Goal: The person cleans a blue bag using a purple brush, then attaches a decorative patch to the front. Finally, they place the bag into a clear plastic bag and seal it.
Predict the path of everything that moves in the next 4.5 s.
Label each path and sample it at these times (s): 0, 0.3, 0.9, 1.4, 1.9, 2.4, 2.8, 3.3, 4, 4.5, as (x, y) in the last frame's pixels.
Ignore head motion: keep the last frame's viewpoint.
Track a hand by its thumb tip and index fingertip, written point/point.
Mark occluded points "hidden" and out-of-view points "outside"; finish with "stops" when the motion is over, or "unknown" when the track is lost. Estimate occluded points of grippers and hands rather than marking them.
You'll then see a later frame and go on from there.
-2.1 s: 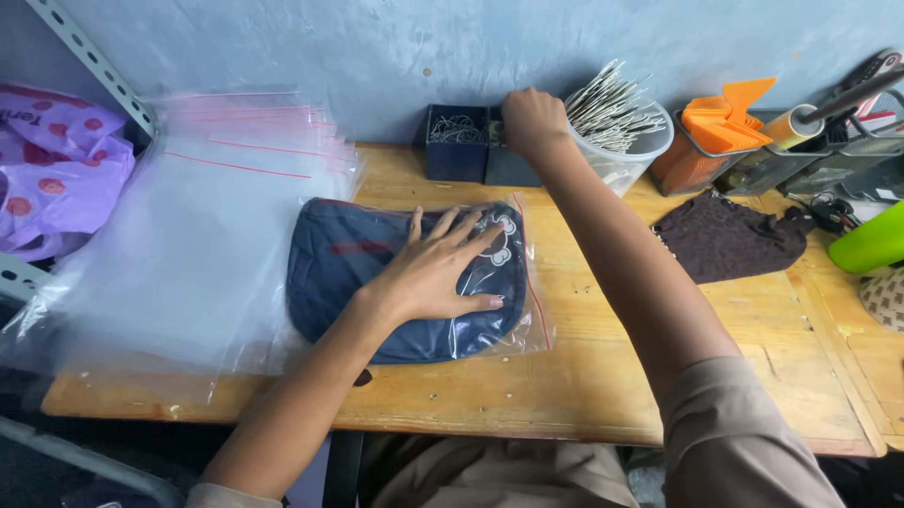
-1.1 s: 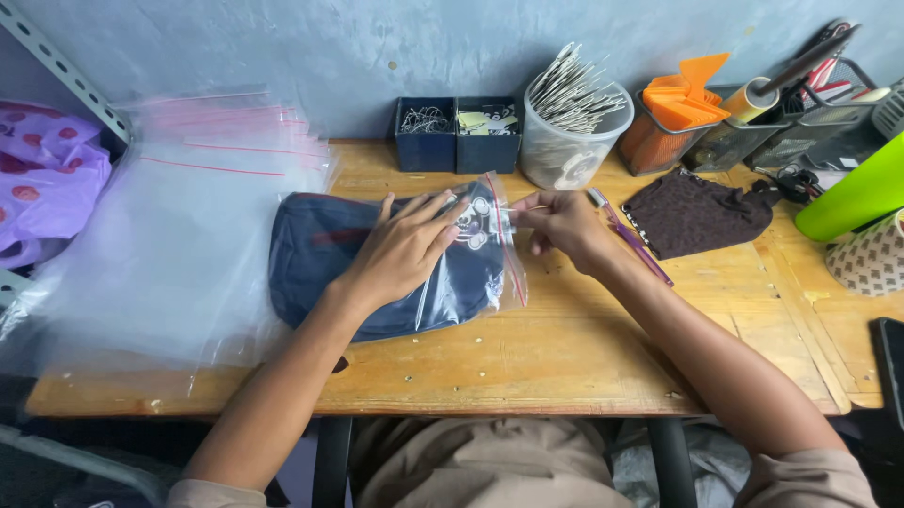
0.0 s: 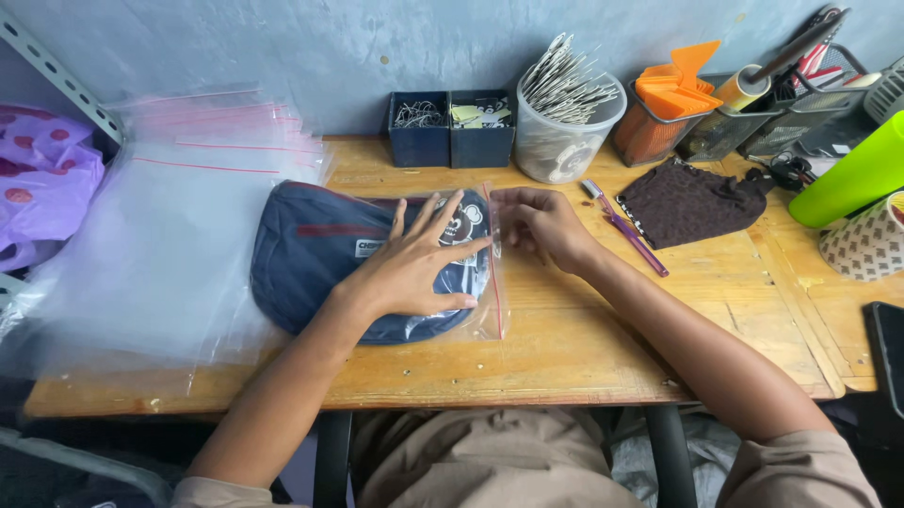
navy blue pouch with monkey patch: (370, 262) (364, 271) (378, 280) (388, 279) (385, 276) (386, 277) (383, 276) (385, 277) (391, 279) (393, 279)
clear zip bag with red seal line: (383, 264) (378, 271) (389, 282) (399, 281) (398, 277) (399, 277) (396, 277) (397, 277) stops
left hand: (478, 306)/(487, 246) (479, 314)/(489, 251) (498, 330)/(499, 243) (498, 212)/(466, 216) (494, 212)/(472, 207) (499, 212)/(487, 196) (499, 206)/(486, 197) (497, 186)/(502, 188) (502, 188)/(509, 190) (502, 191)/(509, 190)
right hand: (513, 216)/(493, 201) (502, 223)/(489, 182) (496, 211)/(488, 205) (503, 207)/(504, 224) (507, 230)/(504, 236) (508, 234)/(503, 236) (506, 237)/(504, 243) (510, 241)/(505, 245) (509, 207)/(508, 213) (513, 205)/(509, 210)

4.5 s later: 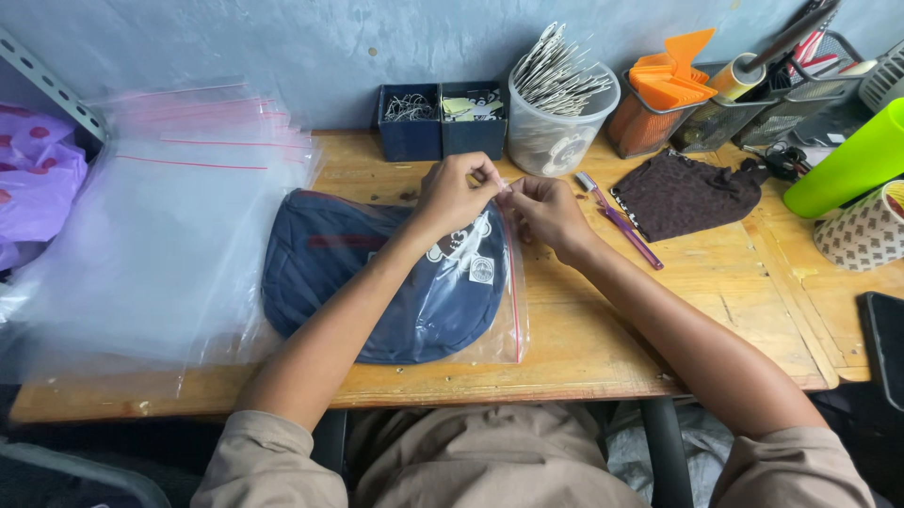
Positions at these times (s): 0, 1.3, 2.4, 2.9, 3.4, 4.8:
left hand: (494, 185)/(501, 185) (482, 166)/(488, 168) (485, 206)/(481, 178) (490, 209)/(486, 181) (485, 211)/(482, 179) (485, 216)/(485, 183)
right hand: (505, 199)/(502, 204) (504, 226)/(500, 229) (483, 236)/(484, 232) (481, 239)/(484, 236) (489, 231)/(486, 238) (497, 227)/(496, 233)

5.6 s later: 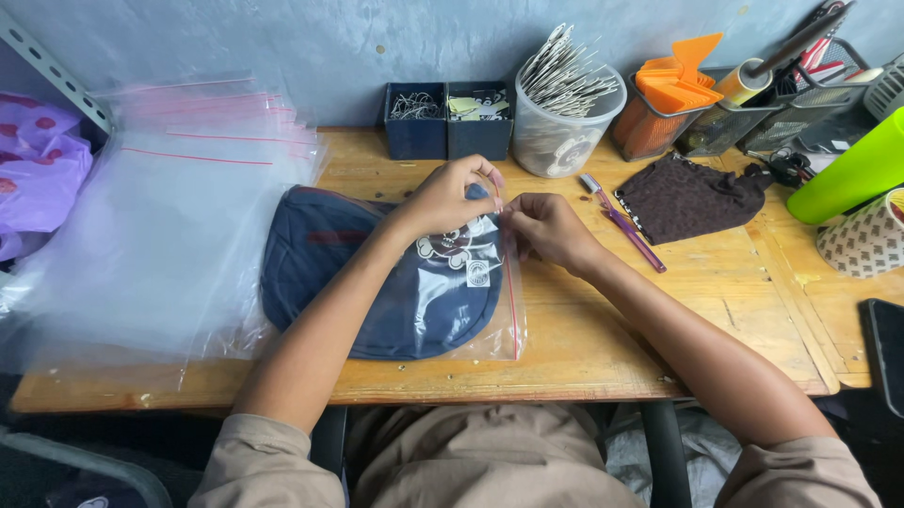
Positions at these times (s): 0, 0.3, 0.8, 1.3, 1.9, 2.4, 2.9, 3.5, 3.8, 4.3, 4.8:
left hand: (499, 206)/(502, 185) (492, 201)/(499, 184) (492, 213)/(503, 183) (490, 209)/(500, 177) (485, 195)/(497, 163) (478, 192)/(489, 159) (478, 191)/(489, 157) (476, 185)/(486, 150) stops
right hand: (504, 218)/(500, 227) (504, 226)/(500, 235) (504, 227)/(502, 239) (507, 229)/(503, 242) (504, 233)/(497, 239) (499, 230)/(494, 239) (504, 239)/(497, 246) (504, 242)/(500, 252) (507, 247)/(505, 256) (500, 243)/(499, 252) (501, 245)/(499, 251)

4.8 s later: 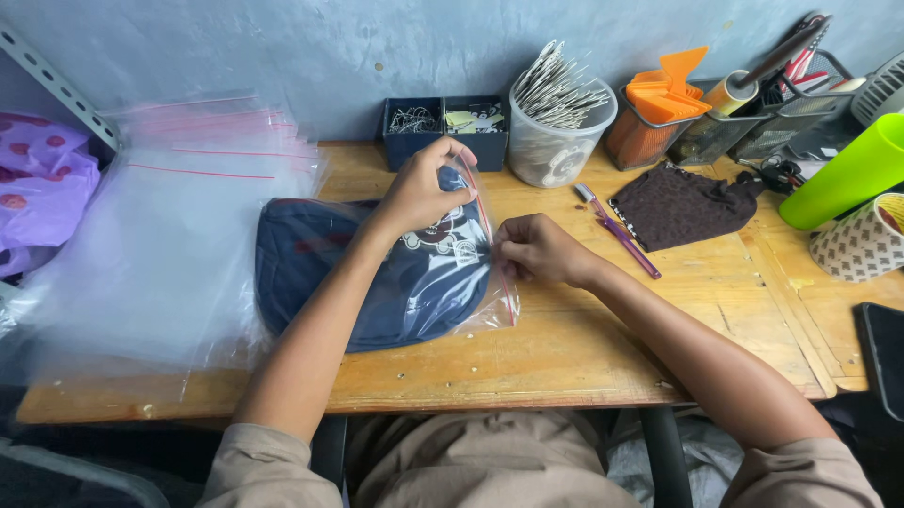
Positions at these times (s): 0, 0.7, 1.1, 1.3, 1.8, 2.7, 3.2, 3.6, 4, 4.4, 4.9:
navy blue pouch with monkey patch: (374, 268) (380, 265) (393, 267) (427, 280) (424, 278) (417, 277) (420, 256) stops
clear zip bag with red seal line: (387, 268) (393, 265) (405, 267) (436, 280) (434, 280) (426, 279) (430, 263) stops
left hand: (470, 195)/(480, 161) (481, 190)/(485, 157) (498, 193)/(495, 157) (535, 194)/(514, 137) (466, 289)/(439, 223) (434, 253)/(387, 206) (456, 262)/(439, 204) (529, 296)/(542, 251) (529, 299)/(542, 254) stops
right hand: (499, 254)/(496, 260) (504, 250)/(502, 256) (518, 289)/(518, 292) (550, 305)/(551, 317) (464, 267)/(455, 224) (470, 266)/(458, 236) (564, 291)/(565, 287) (553, 313)/(554, 301) (557, 323)/(555, 301) (561, 322)/(553, 291) (557, 330)/(554, 310)

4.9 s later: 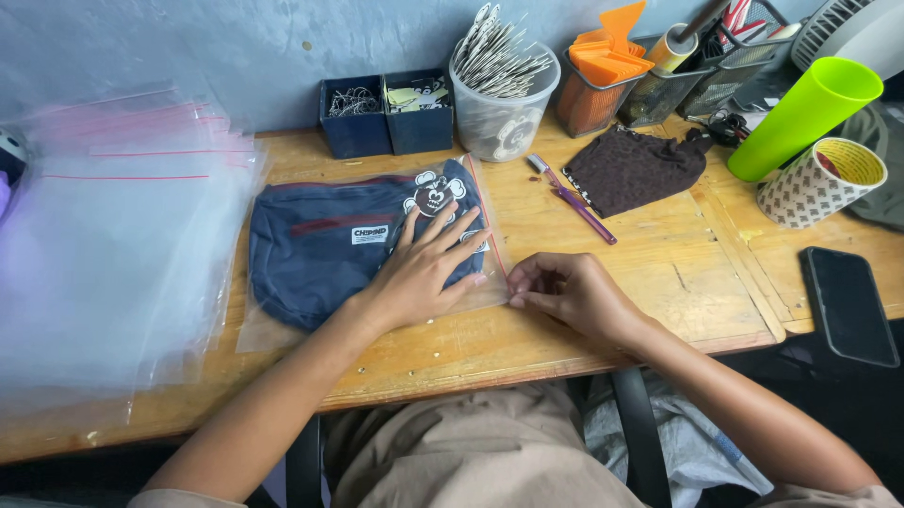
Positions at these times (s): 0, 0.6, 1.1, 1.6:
left hand: (482, 279)/(489, 236) (485, 283)/(493, 251) stops
right hand: (513, 305)/(509, 285) (505, 277)/(504, 267) (508, 279)/(508, 265) (506, 286)/(504, 274)

